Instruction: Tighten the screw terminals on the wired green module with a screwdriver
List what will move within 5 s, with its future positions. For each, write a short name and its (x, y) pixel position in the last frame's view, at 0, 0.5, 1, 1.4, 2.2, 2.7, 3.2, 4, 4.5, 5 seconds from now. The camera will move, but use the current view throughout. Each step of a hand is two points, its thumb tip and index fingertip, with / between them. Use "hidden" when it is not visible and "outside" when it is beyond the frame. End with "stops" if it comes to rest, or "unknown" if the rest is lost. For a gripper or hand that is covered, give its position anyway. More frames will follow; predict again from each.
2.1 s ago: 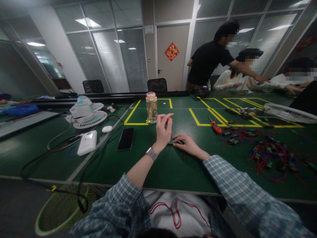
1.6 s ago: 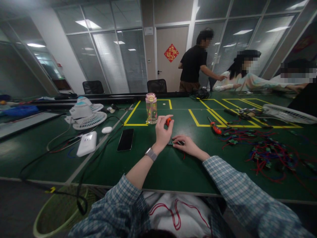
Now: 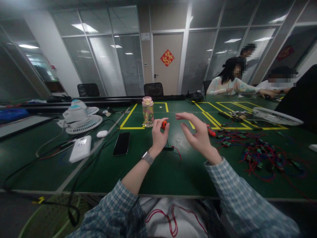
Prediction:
right hand: (183, 128)/(176, 119) (170, 146)/(169, 146) (170, 149)/(169, 148) stops

